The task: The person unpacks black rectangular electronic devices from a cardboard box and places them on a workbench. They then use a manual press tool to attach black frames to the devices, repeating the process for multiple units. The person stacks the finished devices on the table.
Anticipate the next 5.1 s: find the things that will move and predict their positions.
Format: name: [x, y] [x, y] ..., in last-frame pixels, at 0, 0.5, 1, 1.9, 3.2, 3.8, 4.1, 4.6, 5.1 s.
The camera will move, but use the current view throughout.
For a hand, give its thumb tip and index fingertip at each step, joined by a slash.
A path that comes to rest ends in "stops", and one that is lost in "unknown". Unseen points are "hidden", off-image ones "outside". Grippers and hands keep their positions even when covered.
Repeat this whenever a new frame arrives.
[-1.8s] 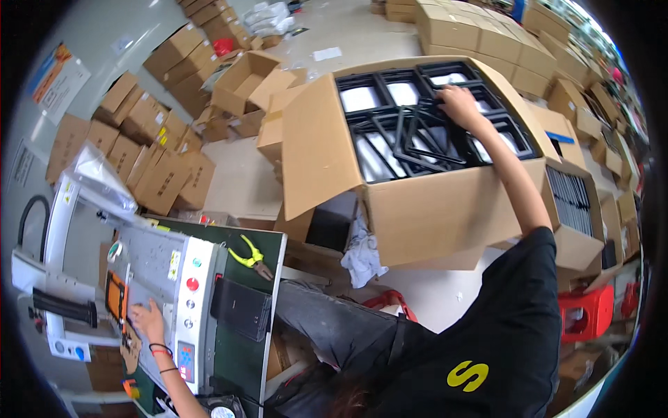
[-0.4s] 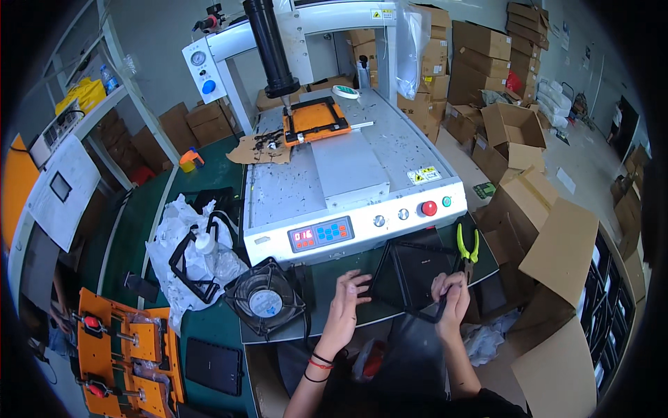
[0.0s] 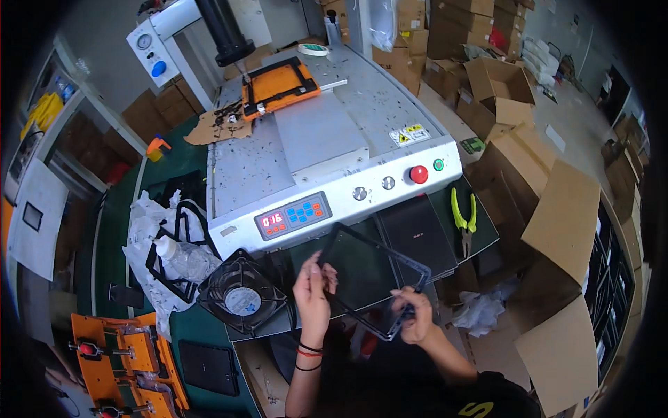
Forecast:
black rectangular plastic frame: [372, 280] [355, 280] [356, 284] [385, 281] [300, 99] [286, 114] [281, 104] stops
black rectangular plastic frame: [278, 84] [278, 84] [278, 84] [278, 84] [237, 326] [310, 368] [327, 363] [379, 325] [367, 384]
left hand: [315, 264]/[323, 252] [299, 264]/[308, 253] [301, 262]/[310, 252] [295, 248]/[305, 236] [287, 360]/[165, 302] [339, 416]/[254, 358] [349, 405]/[276, 348] [396, 374]/[333, 316] [305, 389]/[403, 355]
right hand: [399, 322]/[388, 293] [378, 331]/[375, 314] [377, 337]/[376, 327] [413, 331]/[410, 327] [309, 114]/[307, 110] [329, 127]/[327, 113] [446, 185]/[445, 161] [457, 261]/[417, 203] [417, 359]/[316, 327]

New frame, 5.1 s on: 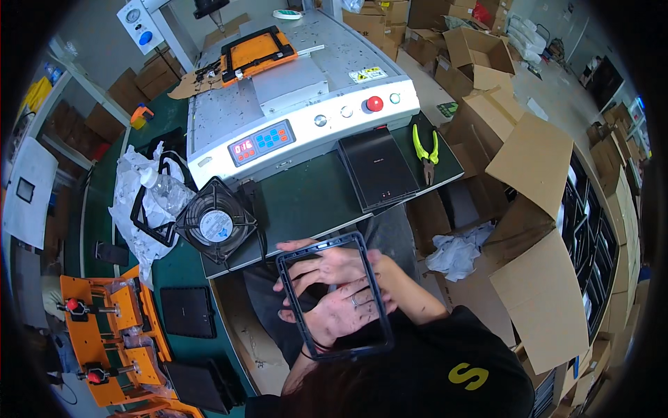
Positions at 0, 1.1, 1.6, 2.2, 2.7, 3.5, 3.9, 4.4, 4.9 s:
black rectangular plastic frame: [334, 298] [301, 255] [300, 252] [305, 254] [301, 254] [298, 266] [208, 337] [180, 364] [161, 342]
flat black device panel: [378, 166] [386, 173] [320, 239] [309, 244] [305, 249] [299, 266] [211, 334] [183, 360] [164, 335]
left hand: [274, 310]/[372, 276] [279, 274]/[310, 218] [287, 283]/[312, 227] [278, 281]/[318, 228] [282, 284]/[314, 219] [280, 286]/[281, 271] [233, 349]/[203, 346] [206, 380]/[188, 368] [99, 353]/[80, 353]
right hand: [379, 262]/[283, 240] [394, 213]/[401, 156] [351, 296]/[340, 231] [339, 297]/[329, 236] [335, 300]/[326, 240] [319, 243]/[308, 244] [231, 324]/[204, 294] [233, 371]/[208, 368] [186, 337]/[180, 335]

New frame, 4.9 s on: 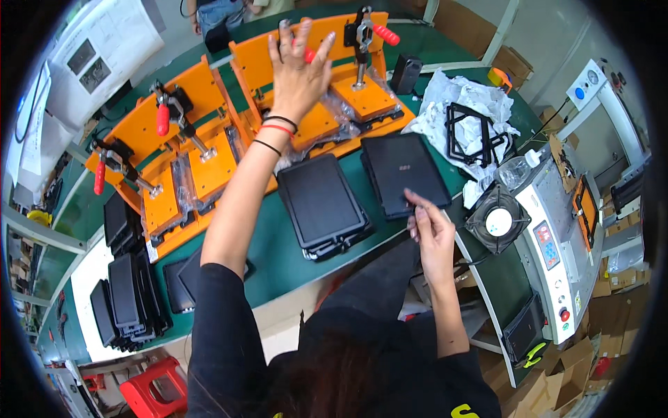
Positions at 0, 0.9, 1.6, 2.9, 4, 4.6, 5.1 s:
black rectangular plastic frame: [404, 173] [360, 152] [316, 143] [314, 139] hidden hidden hidden
flat black device panel: [404, 173] [360, 152] [316, 143] [314, 139] hidden hidden hidden
black framed device: hidden hidden hidden hidden [316, 138] [380, 164] [415, 181]
red-handled press lever: [303, 51] outside [274, 6] stops
left hand: [330, 64]/[334, 36] outside [288, 179]/[271, 168] [302, 156]/[295, 152] [259, 106]/[278, 108] [251, 108]/[265, 102] [252, 104]/[265, 110]
right hand: [421, 208]/[409, 195] [378, 169]/[363, 169] [334, 144]/[334, 138] [323, 150]/[324, 142] [329, 130]/[328, 138] [410, 184]/[406, 191] [420, 218]/[422, 209]

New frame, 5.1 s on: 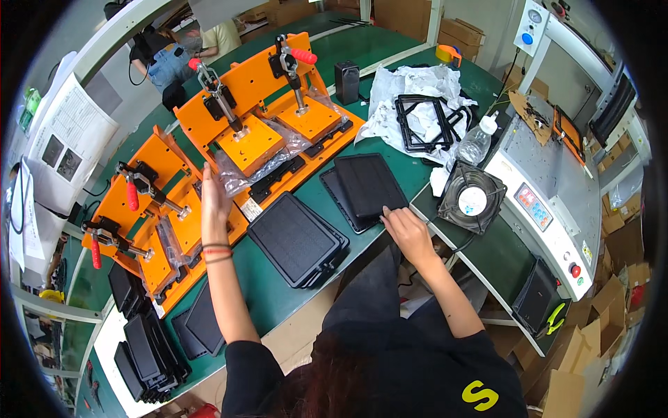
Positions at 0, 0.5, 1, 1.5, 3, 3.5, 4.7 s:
black framed device: [371, 186] [356, 188] stops
red-handled press lever: [194, 65] [185, 67] [229, 96] [229, 98] [220, 109] stops
stack of black framed devices: [297, 239] [297, 239] [297, 239] [297, 239] [297, 239] [297, 239] [288, 251]
left hand: [206, 159]/[221, 159] [174, 61]/[177, 68] [222, 42]/[239, 36] [270, 97]/[264, 84] [348, 162]/[326, 143] [271, 262]/[249, 252] [247, 267]/[248, 253]
right hand: [388, 219]/[387, 210] [384, 223]/[380, 215] [386, 232]/[388, 220] [380, 226]/[392, 220] [382, 219]/[387, 211] [344, 213]/[338, 200] [303, 220]/[302, 202]

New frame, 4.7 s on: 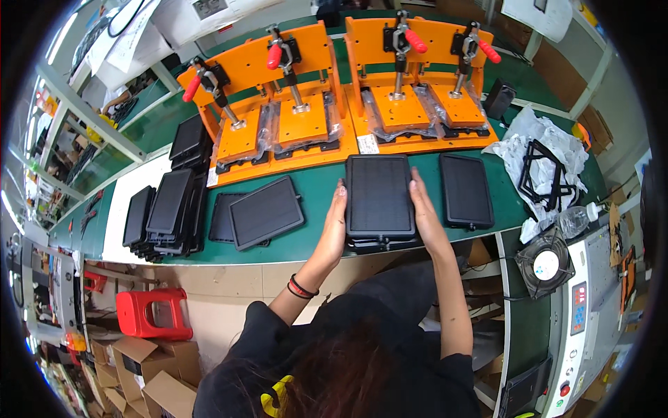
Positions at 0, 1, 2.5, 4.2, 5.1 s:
left hand: [336, 189]/[339, 179] [229, 234]/[213, 225] [447, 384]/[488, 350] [452, 319]/[450, 317] [476, 310]/[469, 346]
right hand: [415, 182]/[417, 169] [268, 227]/[287, 202] [532, 371]/[559, 327] unknown

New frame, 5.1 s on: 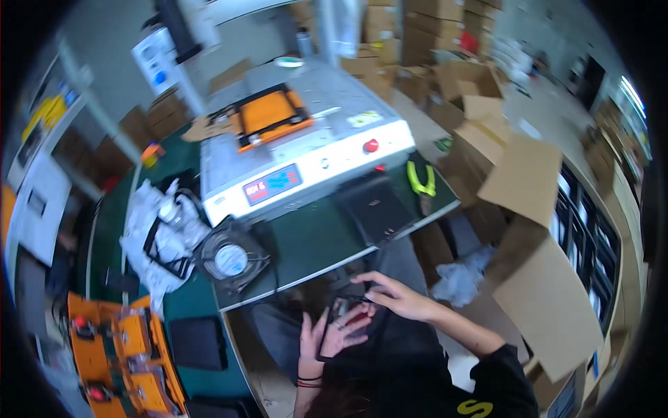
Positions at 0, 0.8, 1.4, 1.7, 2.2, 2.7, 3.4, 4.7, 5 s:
black rectangular plastic frame: [270, 113] [267, 114] [201, 290] [251, 340] [284, 306] [339, 279] [335, 329] [311, 294] [327, 302]
flat black device panel: [376, 207] [376, 207] [376, 207] [376, 207] [376, 207] [376, 207] [376, 207] [316, 291] [327, 302]
black rectangular plastic frame: [353, 319] [419, 287] [283, 100] [254, 115] stops
left hand: [300, 311]/[341, 299] [289, 103]/[224, 92] [217, 314]/[161, 285] [258, 360]/[200, 332] [306, 339]/[232, 305] [365, 322]/[289, 278] [305, 330]/[379, 298] [283, 326]/[313, 260] [286, 329]/[317, 283]
right hand: [367, 296]/[352, 286] [442, 300]/[439, 292] [283, 116]/[291, 110] [266, 125]/[273, 118] [399, 162]/[397, 137] [393, 233]/[354, 184] [361, 300]/[299, 269] [333, 342]/[325, 293] [345, 311]/[347, 262]

